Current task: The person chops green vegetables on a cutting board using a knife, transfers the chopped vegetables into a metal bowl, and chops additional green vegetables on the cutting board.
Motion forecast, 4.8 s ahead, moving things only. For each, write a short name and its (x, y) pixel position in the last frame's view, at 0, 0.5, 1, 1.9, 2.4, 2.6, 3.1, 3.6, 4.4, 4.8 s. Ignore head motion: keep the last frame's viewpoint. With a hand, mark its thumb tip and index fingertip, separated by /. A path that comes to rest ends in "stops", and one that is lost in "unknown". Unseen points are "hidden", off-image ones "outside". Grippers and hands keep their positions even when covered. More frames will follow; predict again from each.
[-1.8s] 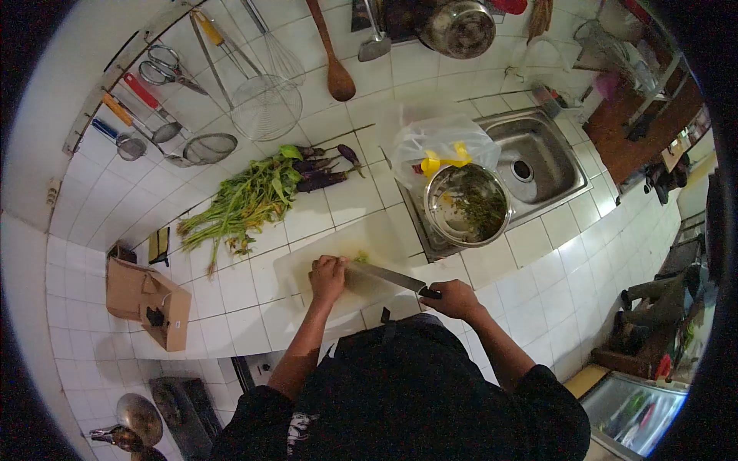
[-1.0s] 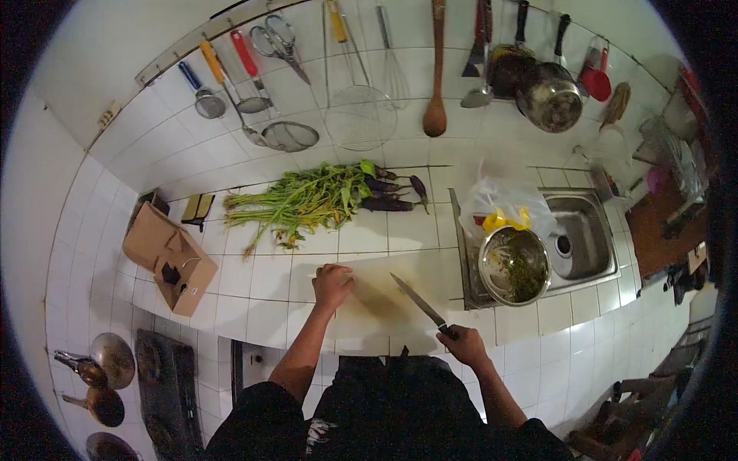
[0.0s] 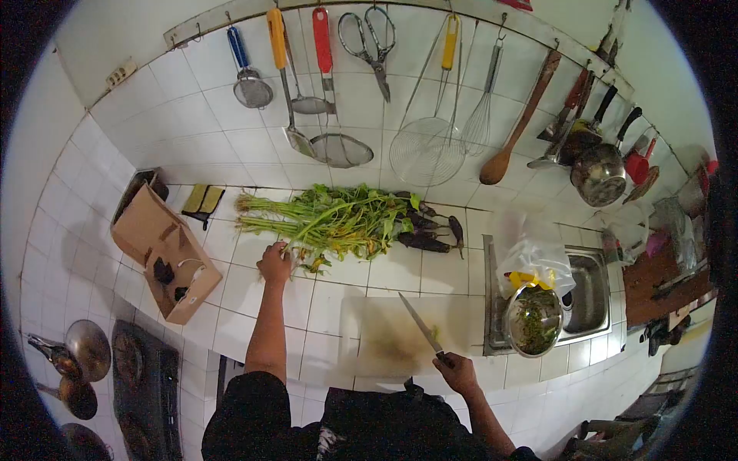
large black-handled kitchen knife: (426, 331) (421, 331) (428, 335) (423, 322) (424, 315) (424, 321) (441, 314) (453, 318) (453, 317) (468, 318)
long green stalk with roots: (308, 225) (295, 218) (266, 240) (417, 333) (419, 345) (421, 348) (426, 343) (445, 367) (449, 372) (450, 358)
left hand: (288, 254)/(283, 244) (278, 253)/(273, 246) (255, 277)/(246, 271) (410, 359)/(404, 360) (399, 352)/(398, 346) (384, 337)/(377, 317) (392, 332)/(391, 328) (344, 308)/(343, 309) (363, 331)/(362, 311) (373, 332)/(373, 327)
right hand: (436, 362)/(442, 361) (431, 361)/(438, 360) (438, 365)/(446, 367) (413, 352)/(421, 353) (415, 357)/(423, 352) (417, 360)/(422, 355) (429, 359)/(436, 354) (446, 381)/(457, 372) (450, 383)/(463, 371) (461, 385)/(475, 373)

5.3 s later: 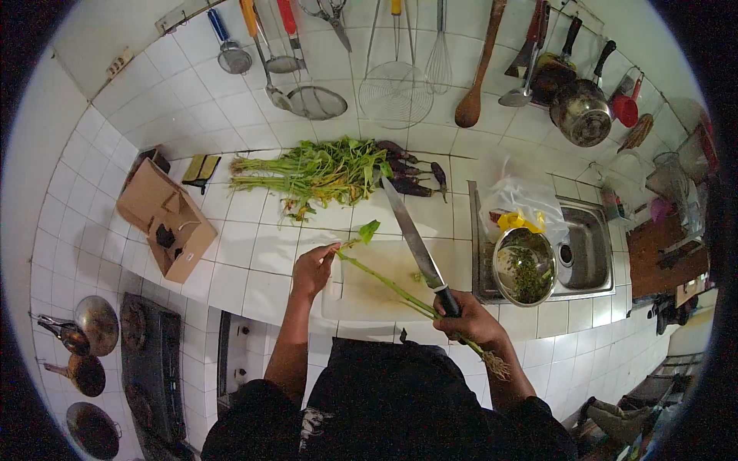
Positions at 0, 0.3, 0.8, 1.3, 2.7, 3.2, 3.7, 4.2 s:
large black-handled kitchen knife: (419, 250) (439, 245) (470, 228) (478, 224) (570, 260) (558, 264) (530, 302) (456, 320)
long green stalk with roots: (402, 293) (423, 302) (426, 285) (435, 282) (475, 302) (461, 303) (442, 331) (403, 349)
left hand: (334, 252)/(337, 244) (307, 251)/(308, 248) (338, 278)/(339, 248) (347, 263)/(364, 258) (343, 291)/(346, 305) (337, 335)/(339, 330) (333, 286)/(341, 286) (322, 274)/(326, 276)
right hand: (434, 326)/(445, 316) (448, 332)/(464, 320) (465, 327)/(479, 309) (472, 321)/(485, 303) (544, 336)/(554, 326) (527, 354)/(539, 342) (488, 391)/(509, 377) (436, 411)/(455, 403)

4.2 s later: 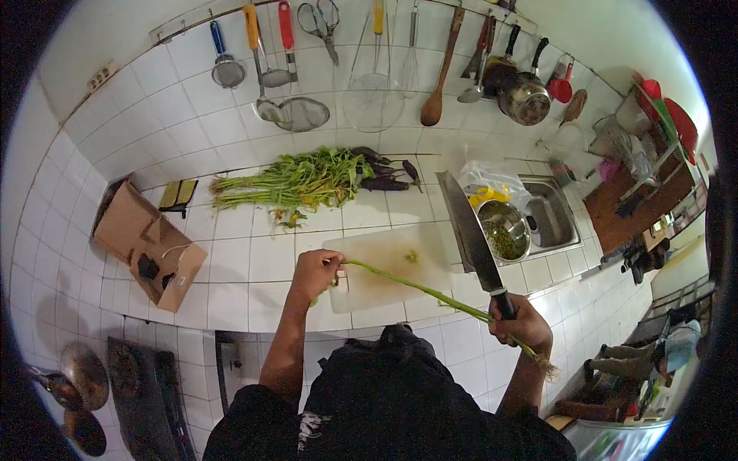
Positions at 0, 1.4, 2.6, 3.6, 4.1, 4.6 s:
large black-handled kitchen knife: (479, 248) (531, 191) (456, 214) (458, 206) (398, 219) (420, 216)
long green stalk with roots: (438, 295) (473, 232) (431, 260) (436, 245) (391, 250) (428, 224)
torn green leaf: hidden hidden (405, 269) (326, 279) (326, 295) (326, 295)
left hand: (340, 257)/(342, 260) (382, 262)/(379, 234) (387, 289)/(390, 293) (356, 292)/(359, 288) (387, 272)/(386, 264) (372, 279)/(370, 273)
right hand: (490, 331)/(501, 319) (525, 277)/(530, 265) (424, 276)/(436, 271) (432, 247)/(440, 246) (388, 266)/(399, 261) (428, 250)/(437, 245)

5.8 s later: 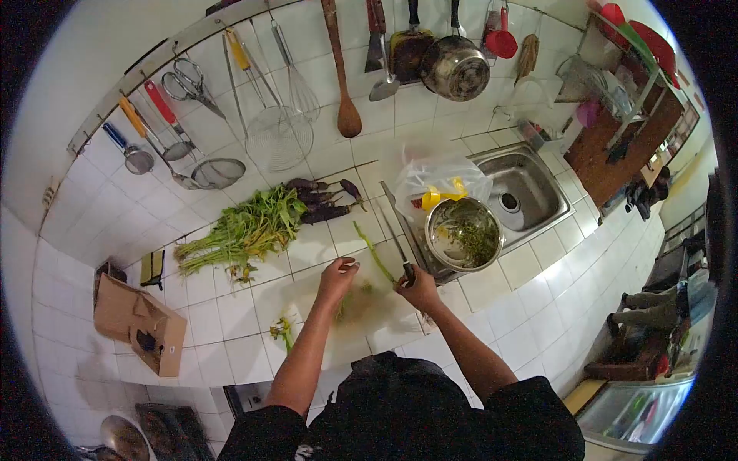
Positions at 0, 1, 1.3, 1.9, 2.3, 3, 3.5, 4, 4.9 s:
large black-handled kitchen knife: (398, 245) (418, 239) (441, 223) (479, 187) (446, 189) (440, 186) (454, 185) (371, 238) (372, 247)
long green stalk with roots: (384, 267) (400, 271) (430, 262) (453, 228) (441, 251) (430, 247) (441, 244) (376, 230) (380, 251)
left hand: (357, 265)/(353, 261) (353, 259)/(357, 259) (322, 264)/(323, 263) (295, 291)/(300, 292) (282, 298)/(286, 297) (369, 325)/(373, 326) (324, 318)/(326, 324) (268, 317)/(275, 322) (289, 320)/(292, 325)
right hand: (398, 288)/(407, 278) (410, 302)/(424, 292) (421, 289)/(436, 278) (440, 253)/(452, 239) (435, 264)/(442, 249) (424, 266)/(432, 251) (435, 262)/(442, 247) (397, 274)/(403, 264) (398, 278)/(404, 268)

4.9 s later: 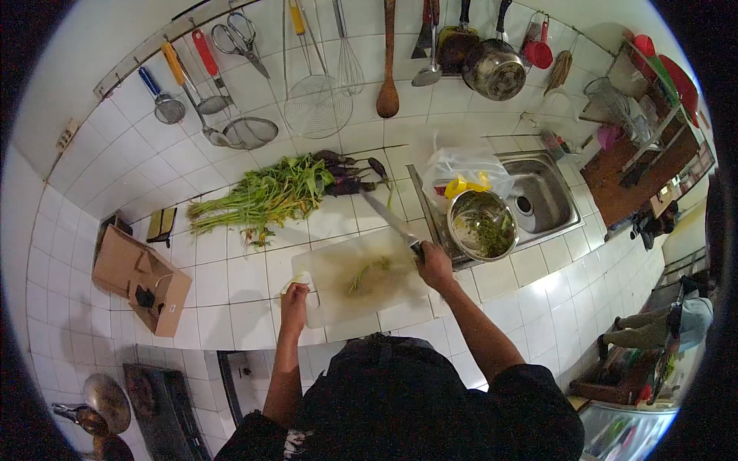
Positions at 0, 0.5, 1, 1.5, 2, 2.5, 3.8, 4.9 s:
large black-handled kitchen knife: (397, 224) (404, 239) (384, 244) (320, 253) (387, 244) (404, 291) (390, 266) (373, 251)
long green stalk with roots: (400, 230) (404, 240) (371, 257) (300, 243) stops
short green stem pieces: (357, 278) (357, 278) (357, 278) (357, 278) (357, 278) (355, 278) (368, 261) (352, 250)
left hand: (305, 286)/(307, 292) (297, 291)/(297, 293) (286, 296)/(287, 298) (259, 311)/(262, 313) (278, 296)/(275, 290) (361, 284)/(355, 275) (368, 265)/(367, 264) (357, 252)/(356, 253)
right hand: (418, 258)/(425, 248) (420, 273)/(429, 261) (369, 268)/(380, 258) (303, 268)/(310, 269) (365, 277)/(367, 274) (401, 305)/(411, 312) (433, 304)/(434, 316) (415, 284)/(421, 302)

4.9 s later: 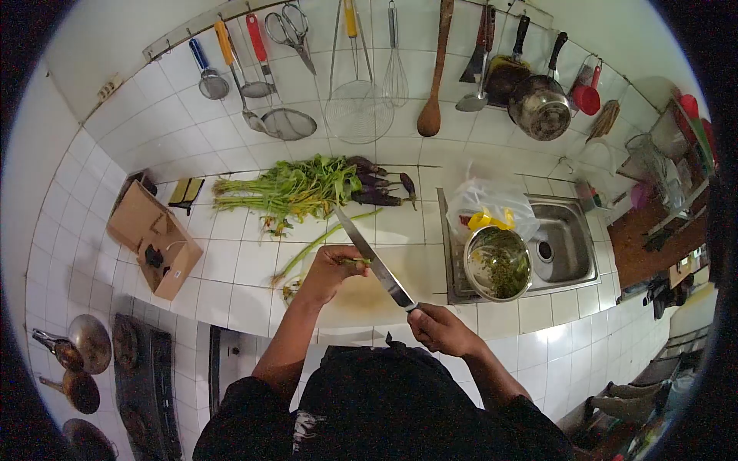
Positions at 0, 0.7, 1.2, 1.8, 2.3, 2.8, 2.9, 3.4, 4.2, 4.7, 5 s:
large black-handled kitchen knife: (379, 267) (372, 272) (366, 272) (362, 271) (364, 273) (361, 290) (364, 295) (394, 293) (385, 286) (377, 287) (370, 281)
short green stem pieces: (360, 262) (355, 250) (344, 240) (356, 255) (365, 257) (325, 241) (316, 237) (346, 284) (344, 276) (350, 269) (350, 269)
left hand: (364, 265)/(363, 265) (350, 262)/(357, 267) (340, 252)/(352, 253) (343, 261)/(358, 263) (354, 262)/(368, 263) (318, 245)/(331, 247) (308, 242)/(320, 245) (348, 288)/(346, 282) (341, 271)/(347, 274) (344, 268)/(357, 276) (344, 270)/(358, 277)
right hand: (413, 310)/(415, 328) (399, 314)/(394, 324) (392, 317)/(394, 332) (387, 316)/(391, 332) (389, 314)/(382, 322) (392, 326)/(390, 334) (394, 332)/(395, 340) (417, 327)/(419, 346) (407, 325)/(403, 330) (400, 329)/(402, 344) (401, 328)/(401, 345)

